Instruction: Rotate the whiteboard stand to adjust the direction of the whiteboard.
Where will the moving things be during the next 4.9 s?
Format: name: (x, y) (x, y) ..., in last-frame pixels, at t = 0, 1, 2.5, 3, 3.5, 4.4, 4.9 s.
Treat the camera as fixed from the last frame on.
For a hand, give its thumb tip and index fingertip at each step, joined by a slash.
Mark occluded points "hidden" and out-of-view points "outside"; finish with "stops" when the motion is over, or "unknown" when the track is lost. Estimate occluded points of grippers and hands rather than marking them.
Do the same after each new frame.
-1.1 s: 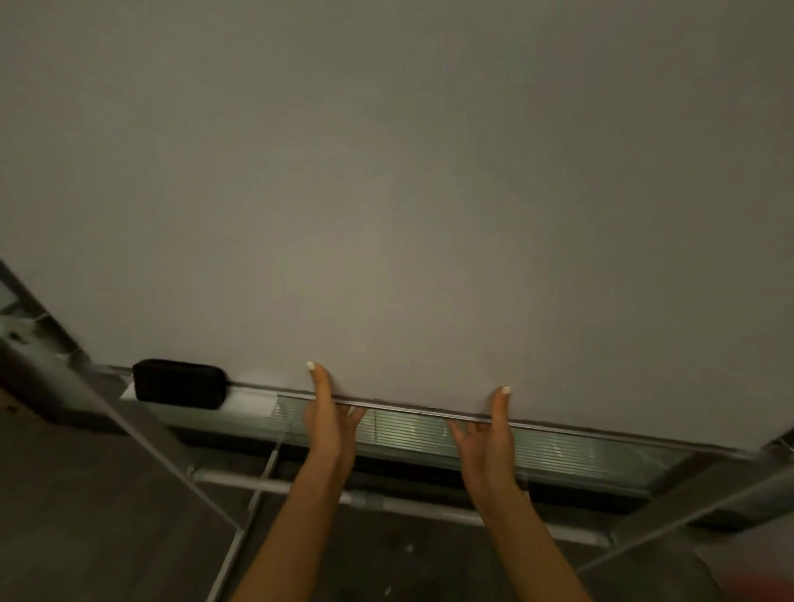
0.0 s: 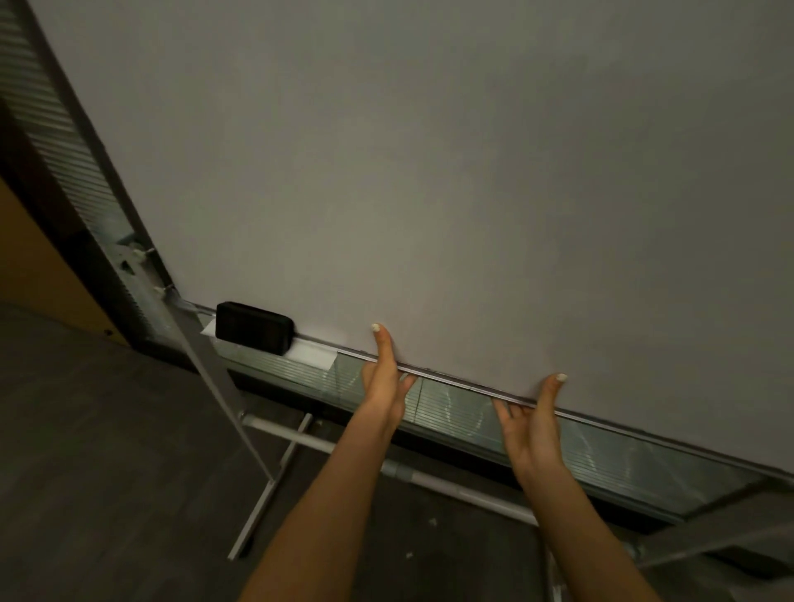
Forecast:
whiteboard on a wheeled stand: (453, 211) (276, 227) outside outside outside outside outside
left hand: (380, 323)/(395, 345) (206, 399)/(242, 400) outside outside outside outside outside
right hand: (555, 373)/(531, 368) (412, 417)/(404, 401) outside outside outside outside outside

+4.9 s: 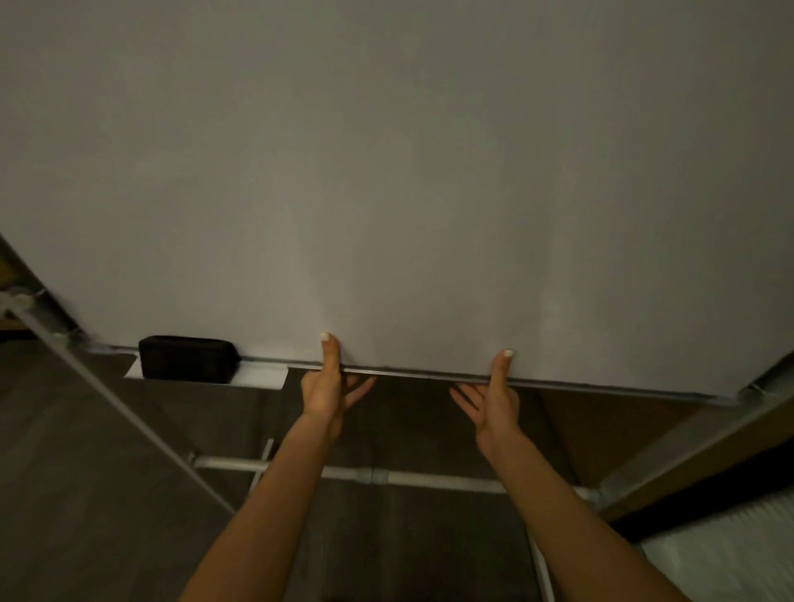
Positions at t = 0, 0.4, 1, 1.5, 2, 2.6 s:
whiteboard on a wheeled stand: (409, 199) (348, 178) (252, 141) (210, 109) (183, 90) (171, 87)
left hand: (331, 333)/(346, 350) (283, 284)/(303, 304) (221, 221)/(236, 241) (168, 172)/(192, 198) (139, 145)/(162, 173) (138, 135)/(157, 153)
right hand: (498, 352)/(478, 363) (425, 287)/(416, 305) (332, 213)/(330, 234) (272, 173)/(276, 195) (236, 151)/(245, 172) (216, 131)/(234, 157)

